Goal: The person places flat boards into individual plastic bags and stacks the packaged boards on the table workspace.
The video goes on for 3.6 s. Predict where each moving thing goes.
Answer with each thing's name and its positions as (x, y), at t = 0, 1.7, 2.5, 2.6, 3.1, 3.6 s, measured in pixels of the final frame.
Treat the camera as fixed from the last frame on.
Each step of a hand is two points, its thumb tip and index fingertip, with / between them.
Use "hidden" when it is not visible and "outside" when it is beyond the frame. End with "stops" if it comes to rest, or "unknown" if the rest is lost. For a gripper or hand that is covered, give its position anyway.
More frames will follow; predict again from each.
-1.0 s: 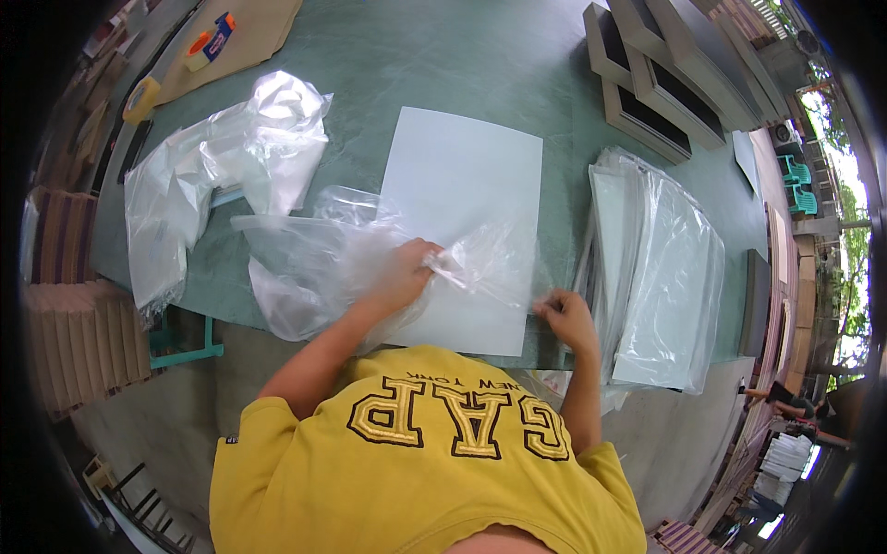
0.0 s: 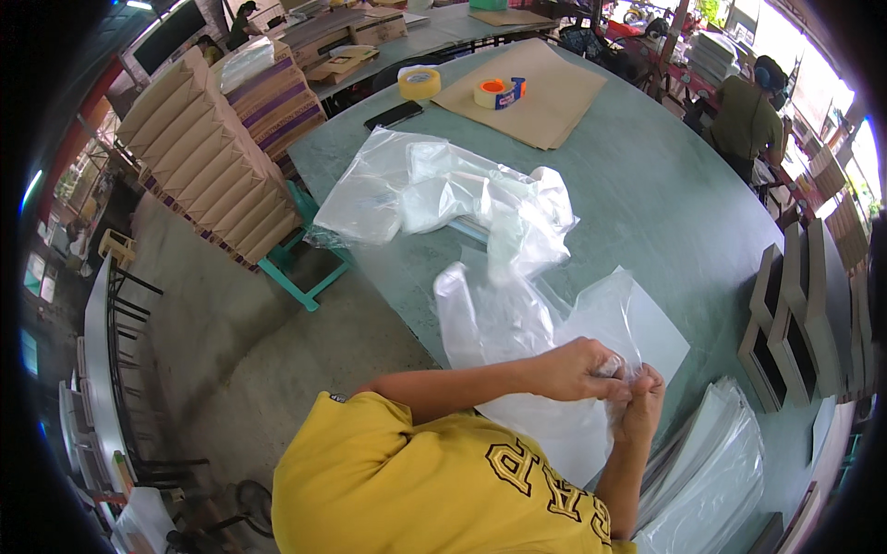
clear plastic bag: (541, 339) (596, 333) (575, 308) (593, 313) (619, 306) (591, 324)
flat white board: (631, 346) (631, 346) (631, 346) (640, 379) (667, 370) (590, 367)
left hand: (612, 401)/(602, 394) (540, 382)/(543, 374) (561, 252)/(576, 246) (580, 263)/(598, 261) (614, 252)/(613, 246) (478, 306)/(481, 302)
right hand: (648, 376)/(634, 391) (616, 393)/(626, 376) (661, 369)/(664, 352) (674, 361)/(676, 346) (714, 347)/(713, 338) (613, 412)/(605, 423)

